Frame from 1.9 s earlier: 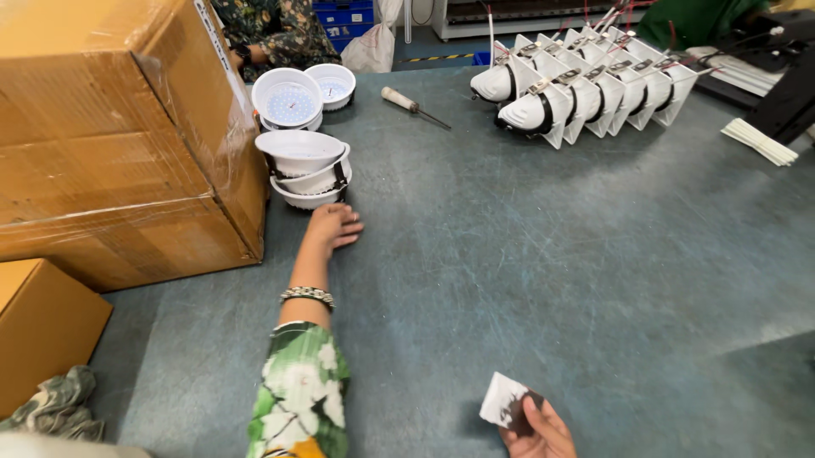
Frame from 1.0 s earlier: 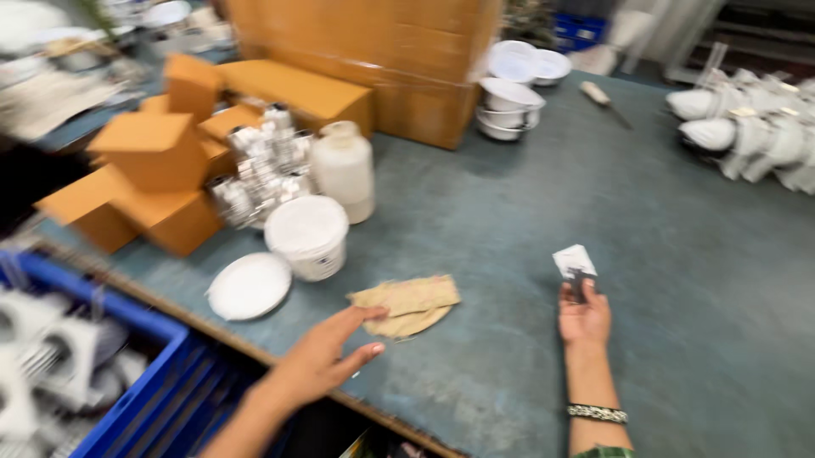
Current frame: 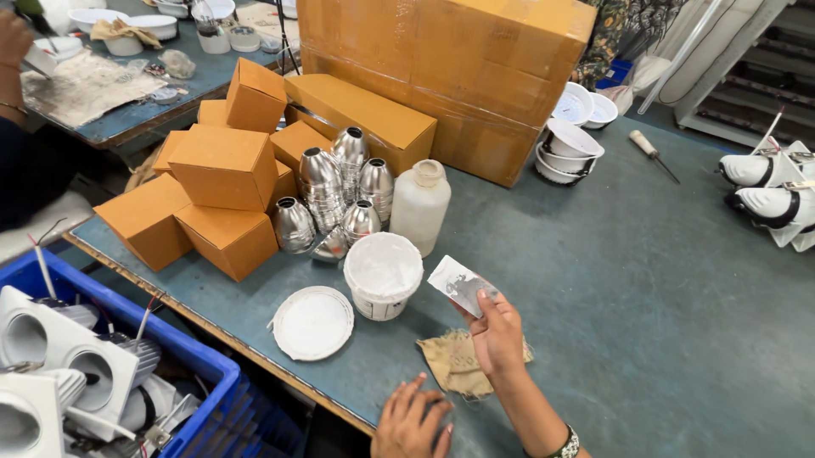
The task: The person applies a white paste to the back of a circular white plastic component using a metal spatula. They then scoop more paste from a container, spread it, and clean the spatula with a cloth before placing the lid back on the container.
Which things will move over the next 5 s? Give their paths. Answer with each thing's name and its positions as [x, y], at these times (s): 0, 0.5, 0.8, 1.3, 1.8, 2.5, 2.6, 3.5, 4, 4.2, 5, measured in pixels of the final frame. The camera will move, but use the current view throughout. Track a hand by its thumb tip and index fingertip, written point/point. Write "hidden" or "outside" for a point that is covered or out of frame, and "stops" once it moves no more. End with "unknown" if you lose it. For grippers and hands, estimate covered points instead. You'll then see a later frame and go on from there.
metal spatula: [462, 286] [458, 273] [438, 264] [447, 265] [490, 277] [505, 272] [463, 263] [474, 256] [474, 272] [471, 307] [471, 268]
left hand: [448, 428]/[446, 405] [473, 434]/[466, 415] [475, 432]/[467, 414] [473, 434]/[468, 414] [475, 430]/[466, 408] [474, 438]/[469, 416] stops
right hand: [483, 291]/[471, 281] [467, 292]/[466, 267] [443, 295]/[440, 265] [459, 305]/[442, 271] [518, 304]/[506, 277] [520, 288]/[511, 275] [498, 291]/[480, 274] [492, 258]/[483, 250] [491, 272]/[481, 266] [487, 309]/[475, 299] [487, 266]/[478, 261]

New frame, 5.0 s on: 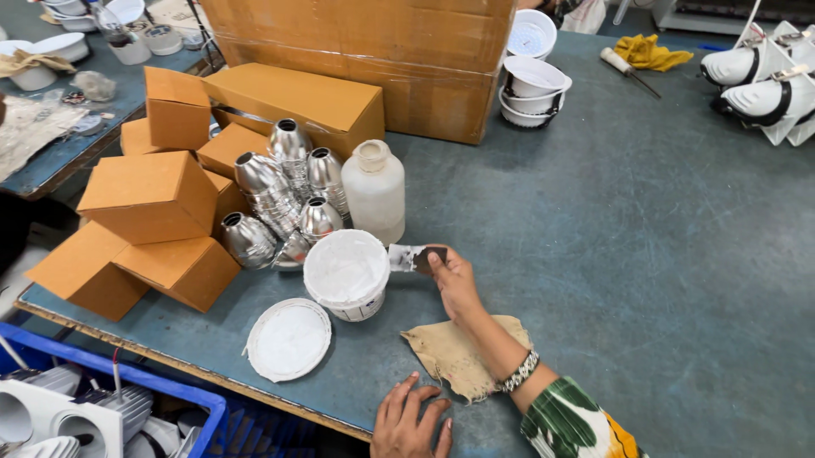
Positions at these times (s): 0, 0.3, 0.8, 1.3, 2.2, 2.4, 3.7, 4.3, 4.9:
metal spatula: [416, 258] [402, 309] [394, 294] [455, 262] [519, 264] [516, 267] [452, 246] [471, 272] [483, 272]
white paste tub: [348, 275] [348, 275] [348, 275] [348, 275] [408, 297] [407, 298] [408, 299] [405, 293] [422, 301]
left hand: [446, 421]/[443, 402] [445, 422]/[443, 401] [451, 419]/[446, 399] [400, 369]/[372, 341] [391, 342]/[324, 282] [415, 344]/[335, 293] [428, 339]/[372, 287] [427, 331]/[371, 290] [427, 345]/[397, 284]
right hand: [431, 253]/[423, 249] [419, 315]/[409, 304] [422, 312]/[395, 304] [478, 259]/[470, 256] [540, 268]/[536, 263] [530, 272]/[529, 266] [457, 243]/[451, 238] [476, 271]/[470, 265] [489, 272]/[484, 265]

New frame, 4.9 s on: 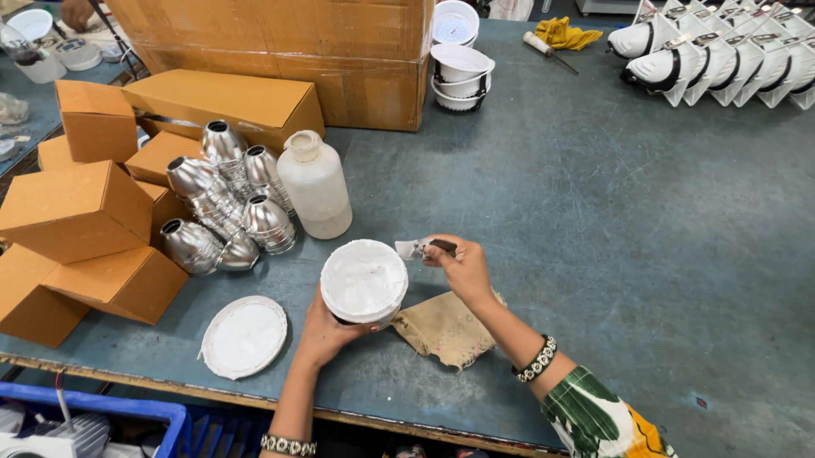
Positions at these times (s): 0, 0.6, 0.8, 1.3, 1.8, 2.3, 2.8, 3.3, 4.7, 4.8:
metal spatula: [423, 248] [429, 254] [429, 254] [430, 258] [437, 262] [443, 263] [445, 269] [454, 262] [463, 259] [461, 264]
white paste tub: [364, 284] [365, 277] [365, 273] [361, 279] [370, 279] [376, 288] [374, 276] [385, 271] [395, 257] [393, 259]
left hand: [374, 326]/[339, 271] [396, 310]/[338, 284] [404, 302]/[335, 284] [379, 321]/[352, 265] [414, 319]/[336, 293] [389, 334]/[342, 256] [414, 307]/[326, 283] [401, 308]/[328, 256] [416, 292]/[339, 262] [417, 290]/[339, 264]
right hand: [428, 247]/[423, 241] [433, 252]/[428, 246] [434, 254]/[429, 247] [436, 257]/[433, 250] [443, 259]/[437, 254] [447, 261]/[442, 255] [451, 268]/[445, 262] [457, 262]/[454, 255] [466, 260]/[464, 253] [465, 264]/[463, 256]

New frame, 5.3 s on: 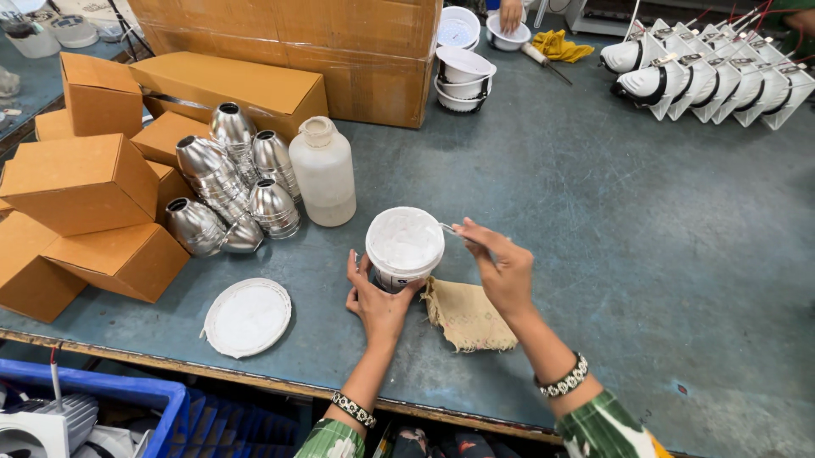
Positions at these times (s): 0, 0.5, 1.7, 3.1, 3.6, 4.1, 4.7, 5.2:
metal spatula: [455, 232] [447, 264] [487, 233] [472, 243] [473, 244] [485, 249] [485, 252] [482, 255]
white paste tub: [404, 248] [409, 247] [407, 247] [403, 240] [408, 241] [420, 243] stops
left hand: [424, 280]/[351, 253] [425, 279]/[354, 251] [418, 290]/[361, 223] [403, 282]/[345, 221] [411, 282]/[369, 216] [436, 282]/[369, 231] [423, 283]/[389, 213] [440, 279]/[374, 233]
right hand: [470, 244]/[463, 233] [475, 277]/[452, 270] [499, 233]/[494, 232] [483, 249]/[479, 246] [483, 249]/[478, 247] [494, 253]/[488, 251] [495, 259]/[490, 253] [492, 263]/[486, 256]

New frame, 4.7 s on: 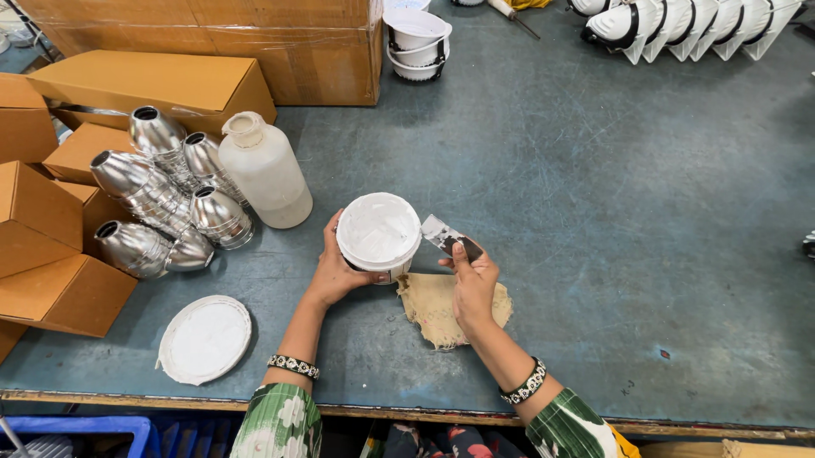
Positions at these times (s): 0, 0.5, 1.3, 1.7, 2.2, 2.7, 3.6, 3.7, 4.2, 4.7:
metal spatula: [448, 238] [446, 241] [420, 269] [457, 222] [456, 230] [449, 235] [453, 234] [453, 236] [466, 223] [472, 222]
white paste tub: [378, 237] [377, 234] [388, 231] [383, 231] [386, 233] [384, 218] [389, 218] [390, 219] [401, 231] [402, 231]
left hand: [387, 279]/[342, 210] [406, 272]/[329, 233] [402, 274]/[333, 224] [388, 281]/[338, 202] [394, 276]/[354, 205] [412, 252]/[348, 216] [417, 252]/[346, 213] [418, 250]/[345, 216] [409, 284]/[341, 215] [411, 272]/[368, 203]
right hand: [459, 244]/[454, 237] [456, 249]/[451, 241] [424, 272]/[418, 263] [469, 228]/[465, 223] [467, 234]/[463, 230] [458, 240]/[452, 235] [461, 242]/[456, 235] [461, 242]/[456, 236] [475, 230]/[471, 222] [481, 224]/[476, 221]

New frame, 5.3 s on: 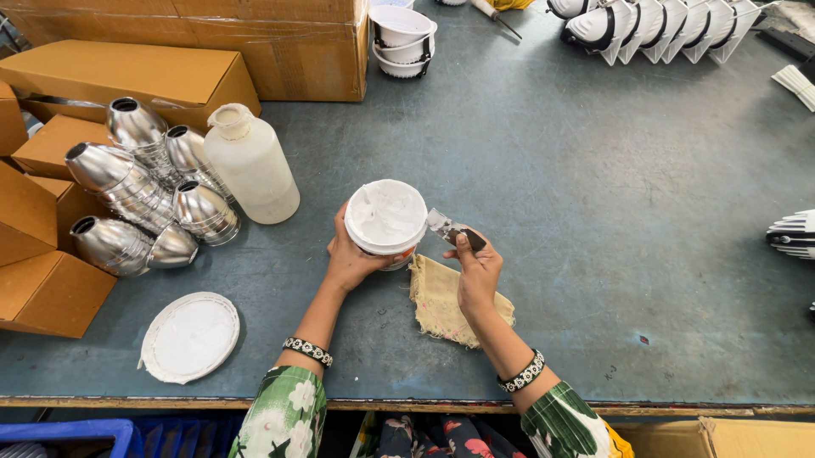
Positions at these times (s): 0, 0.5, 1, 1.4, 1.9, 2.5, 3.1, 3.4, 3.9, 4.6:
metal spatula: [453, 230] [443, 235] [442, 236] [438, 235] [442, 234] [450, 221] [418, 217] [448, 220] [446, 178] [410, 169]
left hand: [401, 258]/[352, 199] [409, 245]/[337, 213] [421, 238]/[338, 216] [389, 255]/[333, 186] [412, 241]/[335, 207] [402, 282]/[329, 237] [395, 286]/[336, 243] [392, 285]/[334, 245] [391, 284]/[337, 244] [399, 274]/[333, 220]
right hand: [461, 235]/[456, 228] [452, 240]/[447, 233] [450, 243]/[445, 235] [448, 243]/[443, 236] [452, 240]/[447, 233] [462, 230]/[459, 227] [447, 234]/[432, 221] [472, 228]/[455, 220] [451, 179]/[445, 173] [433, 170]/[415, 163]

